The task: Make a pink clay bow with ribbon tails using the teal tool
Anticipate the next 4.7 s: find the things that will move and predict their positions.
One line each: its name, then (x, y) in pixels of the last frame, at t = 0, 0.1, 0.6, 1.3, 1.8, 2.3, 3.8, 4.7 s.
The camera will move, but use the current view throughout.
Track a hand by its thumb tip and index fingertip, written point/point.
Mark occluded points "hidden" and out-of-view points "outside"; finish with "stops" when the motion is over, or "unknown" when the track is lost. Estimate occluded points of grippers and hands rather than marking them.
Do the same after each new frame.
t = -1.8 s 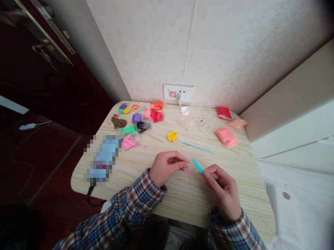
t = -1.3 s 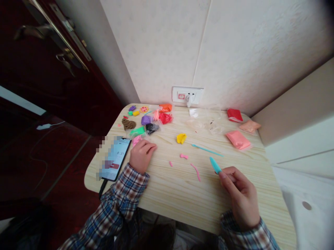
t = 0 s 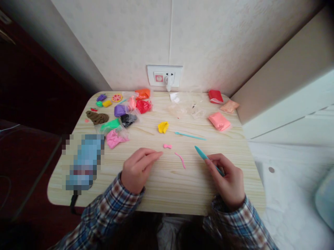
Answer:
teal plastic clay knife: (207, 160) (210, 160) (214, 161) (216, 160) (204, 160) (190, 152) (191, 156) (195, 154)
left hand: (156, 156)/(163, 155) (173, 168)/(176, 169) (185, 171)/(185, 174) (187, 169)/(185, 179) (131, 149)/(135, 148) (122, 143)/(128, 140) (173, 168)/(176, 155) (175, 167)/(177, 157)
right hand: (206, 161)/(206, 162) (208, 161)/(208, 162) (212, 162)/(210, 163) (213, 161)/(212, 162) (203, 161)/(202, 163) (191, 151)/(188, 152) (193, 155)/(191, 162) (195, 155)/(194, 159)

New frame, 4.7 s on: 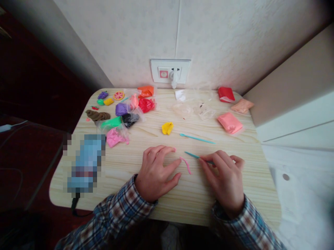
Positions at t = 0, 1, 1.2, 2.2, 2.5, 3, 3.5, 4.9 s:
teal plastic clay knife: (202, 159) (198, 165) (199, 165) (197, 172) (199, 171) (199, 176) (200, 175) (194, 179)
left hand: (180, 172)/(182, 161) (180, 175)/(186, 166) (180, 174)/(186, 165) (182, 175)/(190, 167) (181, 176)/(190, 168) (179, 179)/(189, 173) (180, 179)/(190, 173) (182, 182)/(191, 175)
right hand: (202, 160)/(200, 164) (201, 165)/(199, 169) (201, 167)/(199, 172) (197, 173)/(195, 180) (198, 171)/(197, 178) (200, 175)/(198, 182) (200, 175)/(198, 181) (197, 180)/(194, 186)

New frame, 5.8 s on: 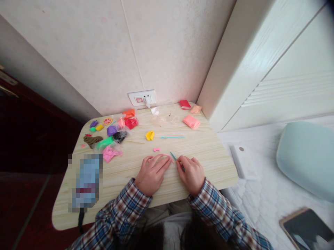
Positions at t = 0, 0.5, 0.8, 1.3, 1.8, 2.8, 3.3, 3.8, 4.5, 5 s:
teal plastic clay knife: (177, 162) (176, 162) (175, 162) (176, 159) (174, 159) (181, 152) (179, 151) stops
left hand: (162, 171)/(172, 161) (162, 170)/(172, 161) (163, 170)/(172, 161) (163, 170)/(171, 159) (163, 171)/(170, 159) (153, 157)/(155, 154) (151, 160)/(151, 158) (159, 157)/(160, 157) (158, 157)/(158, 158) (155, 155)/(156, 157)
right hand: (178, 161)/(178, 167) (176, 161)/(177, 167) (176, 161)/(176, 167) (176, 159)/(177, 165) (176, 159)/(177, 164) (180, 152)/(180, 151) (181, 151)/(180, 151) (180, 153)/(179, 153) (180, 152)/(179, 150) (177, 153)/(174, 150)

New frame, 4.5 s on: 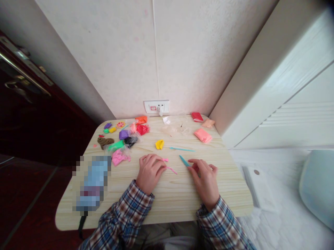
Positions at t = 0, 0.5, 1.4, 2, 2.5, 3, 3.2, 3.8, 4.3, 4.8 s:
long thin pink clay strip: (172, 169) (172, 169) (169, 171) (167, 171) (167, 173) (165, 172) (165, 169) (164, 163) stops
left hand: (167, 168)/(166, 169) (164, 165)/(164, 168) (161, 163)/(163, 164) (152, 169)/(155, 171) (155, 169)/(158, 170) (155, 169)/(157, 172) (155, 170)/(157, 172) (156, 171)/(158, 173) (156, 170)/(158, 172) (156, 166)/(158, 163)
right hand: (190, 166)/(188, 163) (187, 167)/(184, 163) (170, 172)/(170, 173) (172, 173)/(172, 172) (172, 175)/(172, 171) (170, 169)/(169, 171) (170, 167)/(169, 169) (168, 165)/(168, 167) stops

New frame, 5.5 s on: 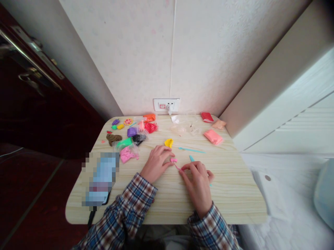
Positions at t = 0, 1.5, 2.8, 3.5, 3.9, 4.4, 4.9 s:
teal plastic clay knife: (198, 167) (204, 171) (205, 167) stops
small pink clay piece: hidden (162, 169) (181, 181) (184, 175) (181, 174) (181, 171) (182, 171)
left hand: (174, 163)/(175, 157) (162, 170)/(164, 168) (185, 182)/(180, 181) (185, 178)/(182, 176) (184, 175)/(181, 177) (186, 173)/(184, 171) (185, 173)/(182, 169)
right hand: (182, 169)/(182, 170) (205, 168)/(204, 171) (185, 181)/(182, 175) (187, 176)/(185, 177) (185, 177)/(182, 176) (185, 171)/(184, 174) (185, 173)/(185, 174)

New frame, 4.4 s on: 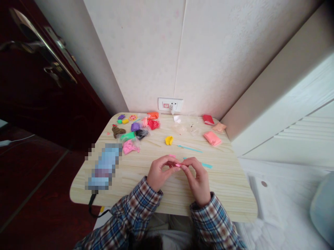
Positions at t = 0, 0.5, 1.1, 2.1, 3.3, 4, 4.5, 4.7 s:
small pink clay piece: (178, 165) (178, 165) (179, 166) (179, 166) (181, 169) (182, 170) (177, 169) (177, 169)
left hand: (182, 167)/(180, 165) (181, 166)/(178, 163) (181, 166)/(178, 165) (180, 166)/(178, 165) (182, 170)/(180, 161) (183, 175)/(180, 165) (176, 170)/(177, 169) (173, 168)/(175, 169)

